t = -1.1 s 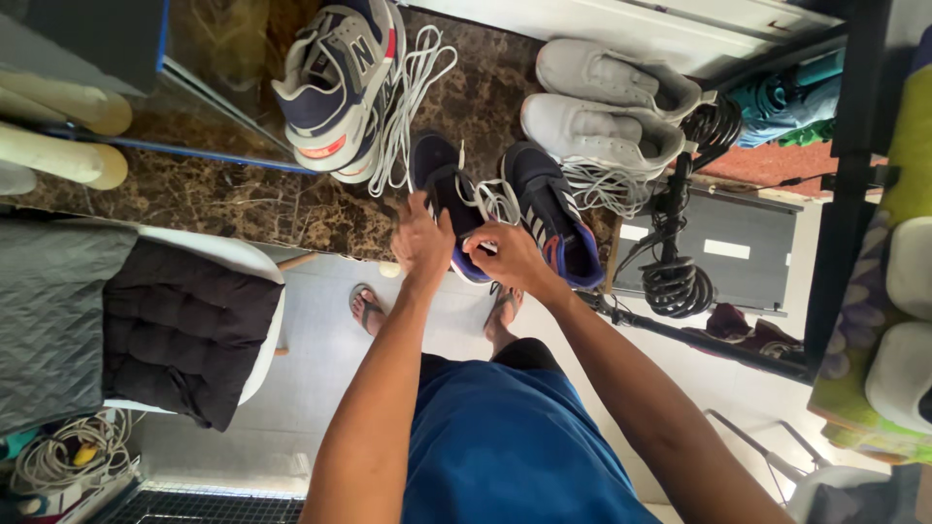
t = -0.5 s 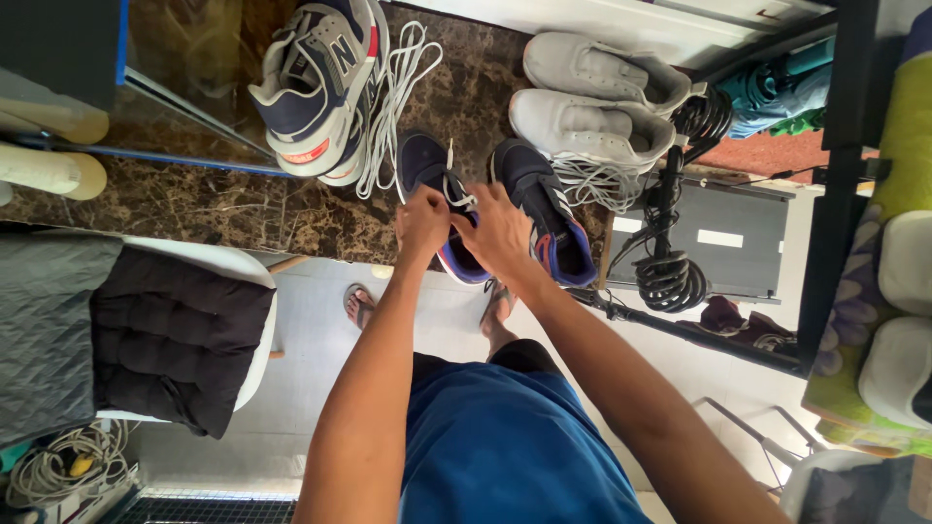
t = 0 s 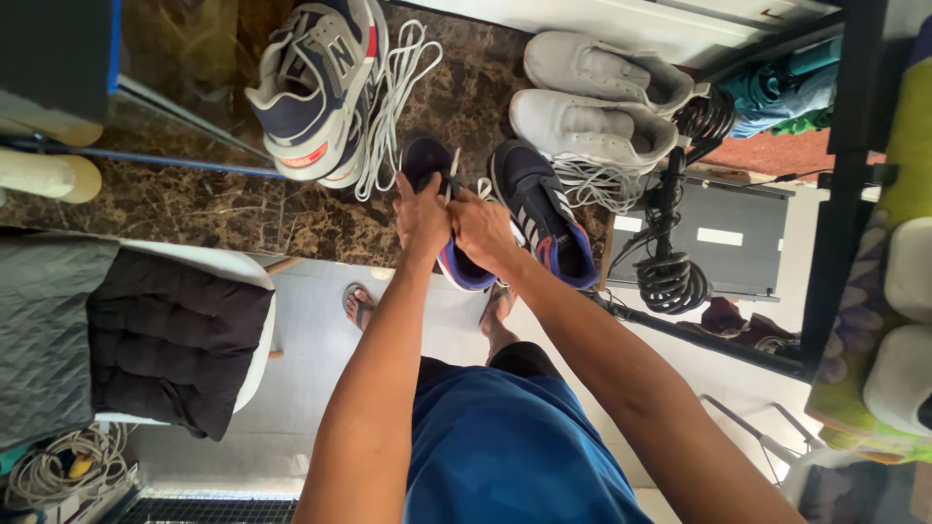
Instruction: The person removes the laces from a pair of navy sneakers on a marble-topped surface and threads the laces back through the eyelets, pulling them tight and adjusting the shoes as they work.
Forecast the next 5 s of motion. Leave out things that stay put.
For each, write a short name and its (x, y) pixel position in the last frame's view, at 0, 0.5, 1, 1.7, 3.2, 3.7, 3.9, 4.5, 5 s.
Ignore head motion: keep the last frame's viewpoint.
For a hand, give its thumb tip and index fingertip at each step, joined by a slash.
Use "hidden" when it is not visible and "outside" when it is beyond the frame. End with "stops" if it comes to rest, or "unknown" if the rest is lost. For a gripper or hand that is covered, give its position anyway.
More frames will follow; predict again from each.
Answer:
navy sneaker with white stripes: (441, 208) (451, 215) (459, 222) (462, 220) (459, 220) (443, 163) stops
navy sneaker with white stripes: (543, 213) (543, 213) (543, 213) (543, 213) (543, 213) (543, 213) (543, 213) (526, 208) (509, 207)
white shoelace bunch: (479, 191) (487, 205) (485, 210) (497, 222) (495, 236) (487, 249) (493, 239) (506, 245) (500, 252)
left hand: (441, 199)/(437, 172) (458, 193)/(438, 175) (459, 209)/(443, 187) (468, 199)/(453, 175) (463, 269)/(425, 225) (421, 204)/(418, 158) (418, 205)/(411, 166) (498, 267)/(475, 239) (487, 250)/(469, 236)
right hand: (454, 216)/(448, 216) (464, 240)/(458, 243) (455, 240)/(453, 239) (479, 255)/(473, 252) (477, 272)/(498, 257) (463, 212)/(475, 192) (504, 220)/(521, 193) (553, 254)/(559, 228) (532, 229)/(541, 239)

